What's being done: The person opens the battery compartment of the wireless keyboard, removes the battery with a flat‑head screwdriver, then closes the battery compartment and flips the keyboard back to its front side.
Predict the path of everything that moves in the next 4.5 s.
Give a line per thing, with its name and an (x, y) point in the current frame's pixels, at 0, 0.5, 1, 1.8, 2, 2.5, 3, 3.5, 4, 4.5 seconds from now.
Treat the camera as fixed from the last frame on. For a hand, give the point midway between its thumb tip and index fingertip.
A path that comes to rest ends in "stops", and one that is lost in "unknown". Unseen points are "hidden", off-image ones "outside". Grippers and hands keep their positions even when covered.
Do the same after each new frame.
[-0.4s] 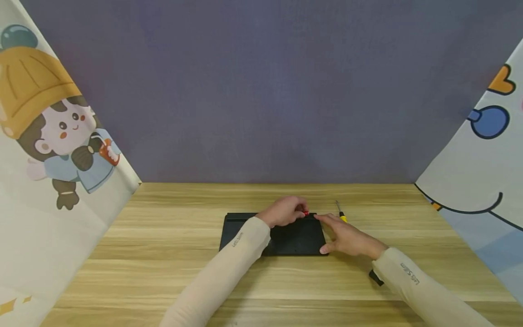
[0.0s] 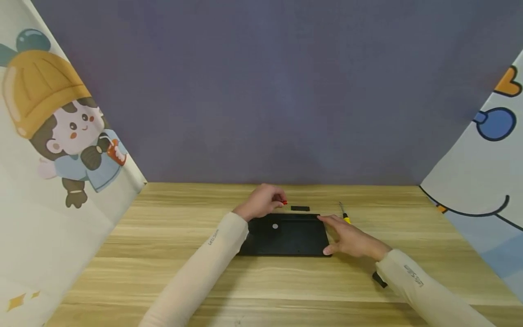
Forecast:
red and silver battery: (283, 202) (257, 196) (241, 199) hidden hidden hidden (234, 205) stops
left hand: (287, 206) (260, 200) (245, 202) (235, 205) (236, 206) (236, 206) (233, 205) (233, 217) (234, 230) (234, 234)

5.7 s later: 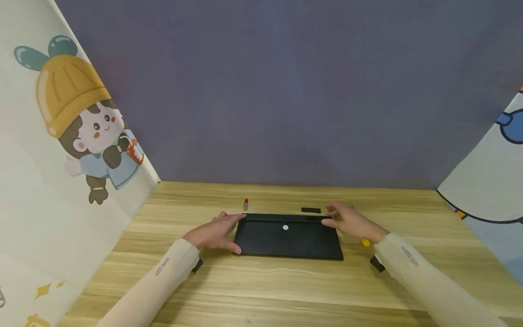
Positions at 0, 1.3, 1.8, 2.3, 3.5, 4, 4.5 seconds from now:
small black battery cover: (311, 210) (316, 211) (319, 217) (320, 220) (320, 222) (317, 222) hidden
right hand: (327, 215) (324, 211) (327, 218) (328, 220) (326, 225) (323, 239) unknown

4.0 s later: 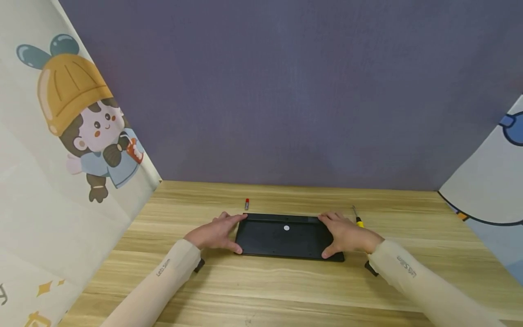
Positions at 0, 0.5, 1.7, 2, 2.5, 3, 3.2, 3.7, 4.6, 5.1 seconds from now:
black wireless keyboard: (288, 237) (288, 237) (288, 237) (288, 237) (287, 232) (286, 227) (286, 224) (283, 216) (277, 201) (277, 199)
left hand: (247, 235) (246, 237) (245, 230) (244, 230) (240, 223) (239, 224) (237, 226) (237, 227) (241, 223) (254, 210)

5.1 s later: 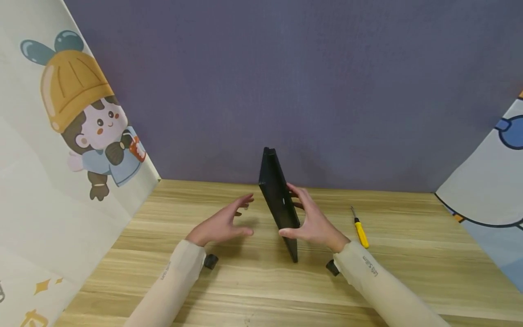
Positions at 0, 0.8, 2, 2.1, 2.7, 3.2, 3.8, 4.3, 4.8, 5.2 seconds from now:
black wireless keyboard: (279, 203) hidden (295, 200) (296, 200) (301, 190) (303, 189) (309, 190) (315, 191) (327, 193) (330, 200)
left hand: (255, 213) (271, 195) (290, 179) (292, 179) (298, 172) (300, 174) (306, 181) (313, 188) (320, 202) (317, 211)

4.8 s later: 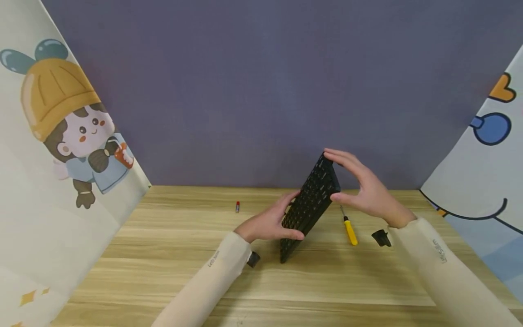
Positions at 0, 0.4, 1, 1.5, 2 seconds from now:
black wireless keyboard: (310, 204) (315, 211) (301, 224) (284, 234) (278, 239)
left hand: (305, 212) (303, 221) (283, 234) (270, 241) (268, 244)
right hand: (330, 175) (348, 189) (345, 215) (329, 231) (323, 246)

